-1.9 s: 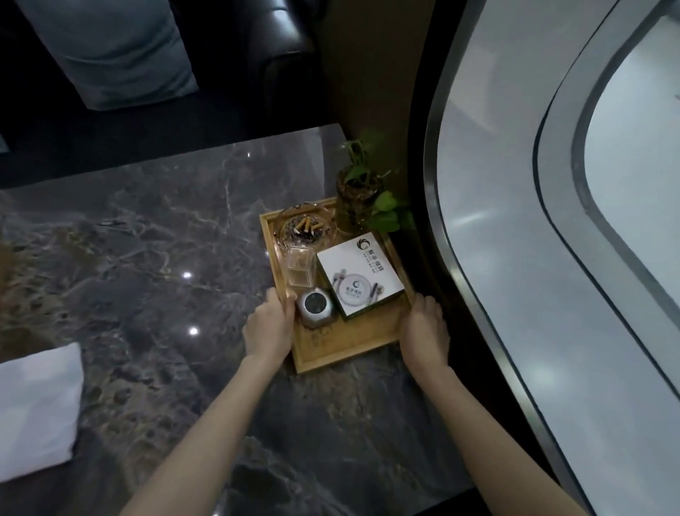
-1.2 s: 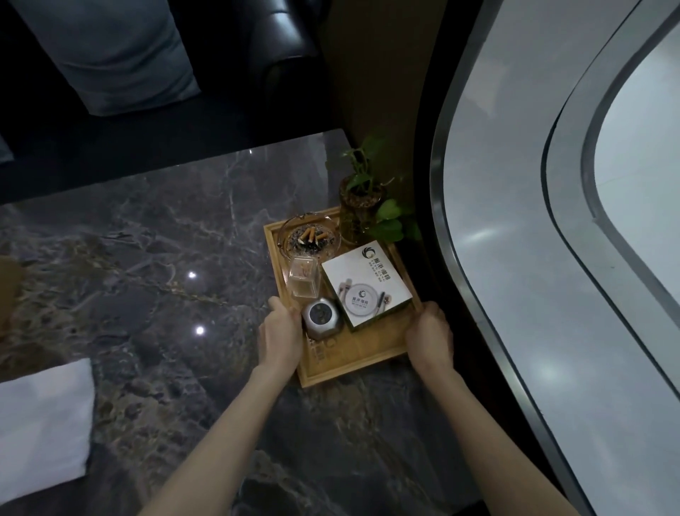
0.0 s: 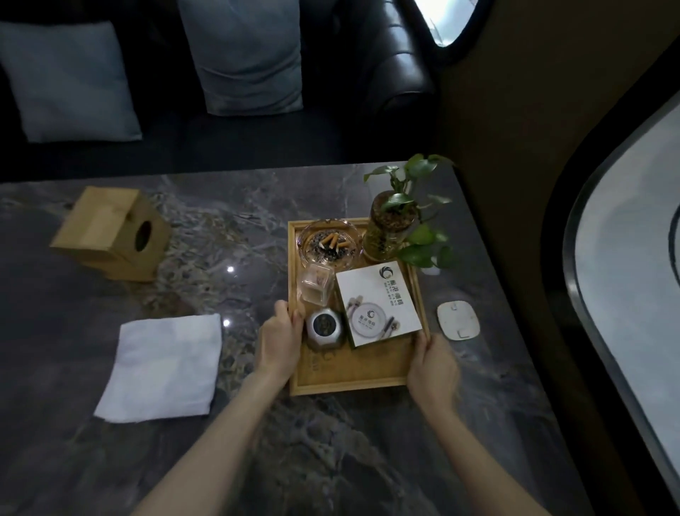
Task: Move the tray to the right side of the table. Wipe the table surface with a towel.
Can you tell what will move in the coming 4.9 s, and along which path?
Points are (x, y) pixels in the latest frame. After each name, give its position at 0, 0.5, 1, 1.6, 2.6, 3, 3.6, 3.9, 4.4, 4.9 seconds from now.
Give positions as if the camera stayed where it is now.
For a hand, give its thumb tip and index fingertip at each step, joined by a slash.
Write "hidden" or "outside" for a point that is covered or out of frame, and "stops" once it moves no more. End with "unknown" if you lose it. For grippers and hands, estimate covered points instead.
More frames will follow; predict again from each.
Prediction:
wooden tray with plant and small items: (354, 303) (311, 323) stops
white folded towel: (165, 367) (165, 367) (165, 367) (165, 367) (179, 366) (179, 370) (207, 338) (300, 312) (473, 321) (499, 294)
left hand: (296, 308)/(294, 316) (253, 329)/(249, 337) (254, 332)/(249, 346) (260, 333)/(252, 351) (153, 381)/(112, 369) (154, 378)/(123, 367) (166, 358)/(170, 337) (255, 325)/(262, 295) (466, 310)/(476, 290) (417, 331)/(400, 301)
right hand: (422, 331)/(420, 348) (377, 345)/(376, 363) (376, 351)/(377, 363) (378, 352)/(380, 359) (199, 340)/(200, 305) (204, 346)/(195, 326) (229, 317)/(217, 307) (337, 297)/(331, 282) (525, 314)/(468, 286) (528, 262)/(497, 266)

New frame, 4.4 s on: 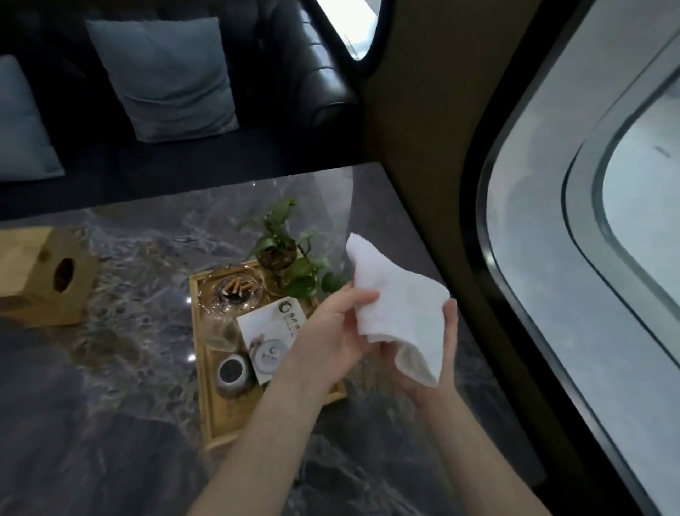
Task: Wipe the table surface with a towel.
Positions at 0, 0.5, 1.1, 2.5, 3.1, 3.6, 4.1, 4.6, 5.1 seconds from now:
white folded towel: (402, 305) (432, 274) (394, 241) (384, 229) (363, 283) (384, 326) (358, 337) (182, 390) (97, 390)
left hand: (382, 294)/(393, 274) (363, 326)/(344, 300) (360, 330)/(340, 312) (358, 324)/(338, 305) (365, 322)/(342, 300) (361, 318)/(357, 305) (319, 326)/(314, 307) (128, 395)/(156, 370) (25, 387)/(43, 347)
right hand: (444, 291)/(394, 274) (447, 244)/(422, 252) (361, 241)/(361, 257) (358, 235)/(370, 213) (347, 315)/(329, 292) (371, 331)/(356, 335) (390, 300)/(368, 303) (236, 321)/(192, 334) (154, 374)/(152, 367)

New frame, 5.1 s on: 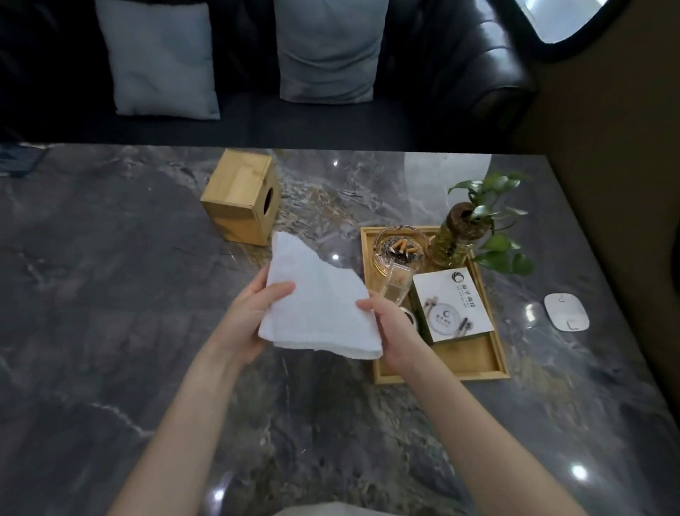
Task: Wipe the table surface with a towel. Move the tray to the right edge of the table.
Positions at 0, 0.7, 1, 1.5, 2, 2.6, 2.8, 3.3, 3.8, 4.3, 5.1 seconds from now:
wooden tray with plant and small items: (428, 299) (428, 299) (428, 299) (428, 299) (428, 299) (426, 303) (427, 303) (427, 305) (459, 296) (534, 282) (553, 294)
white folded towel: (319, 303) (307, 313) (308, 311) (303, 313) stops
left hand: (294, 283)/(295, 255) (280, 324)/(264, 302) (285, 338)/(275, 312) (341, 310)/(338, 322) (377, 306)/(367, 296) (373, 303)/(366, 308) (372, 302)/(366, 306) (374, 301)/(371, 305) (405, 291)/(399, 293) (480, 276)/(473, 279) (502, 287)/(500, 292)
right hand: (354, 304)/(347, 298) (340, 318)/(350, 287) (345, 339)/(342, 305) (375, 313)/(371, 316) (494, 332)/(510, 311) (489, 337)/(487, 329) (494, 335)/(489, 331) (492, 329)/(484, 327) (528, 322)/(519, 315) (608, 313)/(598, 303) (624, 323)/(610, 317)

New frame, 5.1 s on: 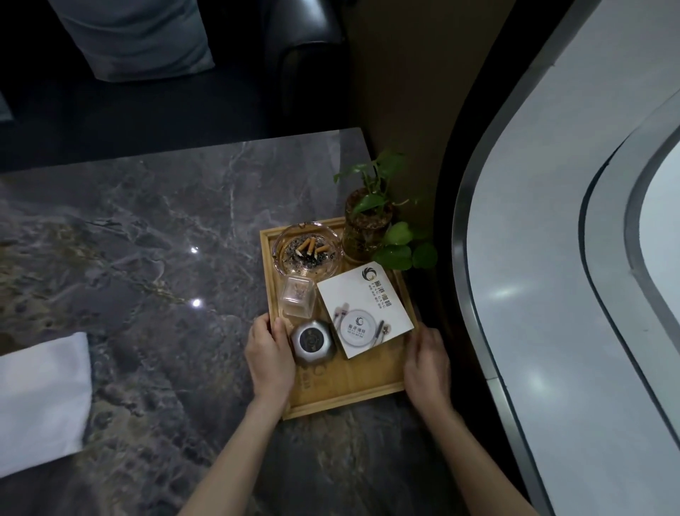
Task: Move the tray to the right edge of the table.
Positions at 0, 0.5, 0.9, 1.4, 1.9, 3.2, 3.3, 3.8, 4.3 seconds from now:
wooden tray with plant and small items: (336, 314) (340, 313) (341, 314) (341, 314) (342, 315) (353, 278) (354, 278) (354, 280) (354, 274)
left hand: (275, 319)/(279, 322) (278, 314)/(271, 328) (280, 316)/(274, 336) (292, 383)/(276, 346) (309, 408)/(285, 369) (324, 364)/(304, 324) stops
right hand: (413, 333)/(407, 324) (414, 338)/(408, 327) (419, 348)/(411, 336) (398, 388)/(414, 353) (378, 428)/(400, 381) (387, 375)/(406, 335) (387, 377)/(406, 337) (386, 378)/(411, 340) (388, 369)/(405, 333)

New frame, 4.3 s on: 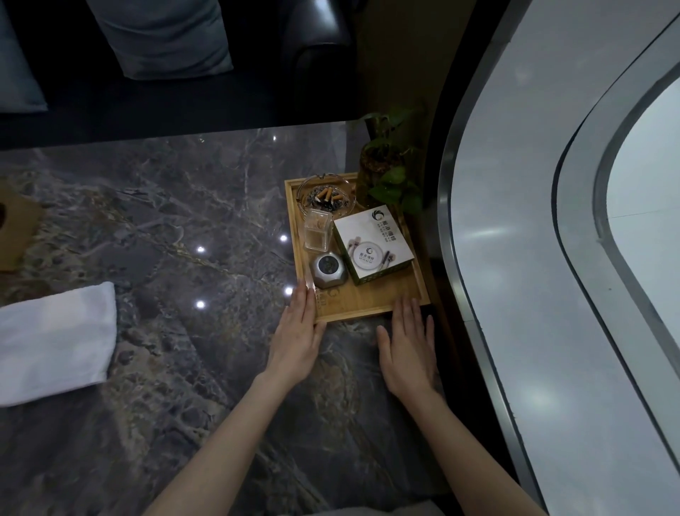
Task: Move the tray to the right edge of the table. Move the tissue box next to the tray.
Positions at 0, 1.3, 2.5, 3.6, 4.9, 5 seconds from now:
wooden tissue box: (16, 226) (16, 226) (21, 229) (260, 364) (364, 366) (364, 367)
left hand: (325, 318)/(309, 282) outside outside (144, 385)/(183, 356) (320, 354)/(333, 359) (321, 353)/(334, 361)
right hand: (381, 324)/(398, 295) outside/(15, 222) outside (224, 332)/(213, 350) (393, 339)/(378, 350) (393, 339)/(377, 349)

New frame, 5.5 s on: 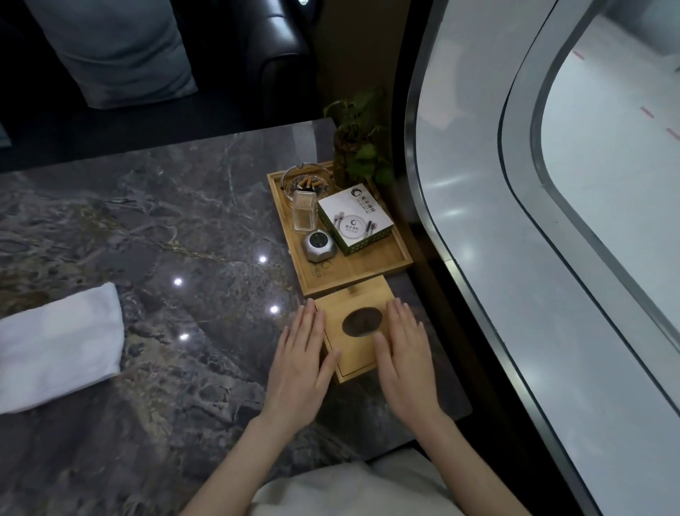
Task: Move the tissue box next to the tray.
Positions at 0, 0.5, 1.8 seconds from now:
wooden tissue box: (360, 327) (362, 327) (400, 294)
left hand: (337, 349)/(317, 305) (336, 354)/(323, 311) (380, 318)/(364, 278)
right hand: (377, 331)/(391, 297) (359, 362)/(386, 320) (398, 321)/(423, 287)

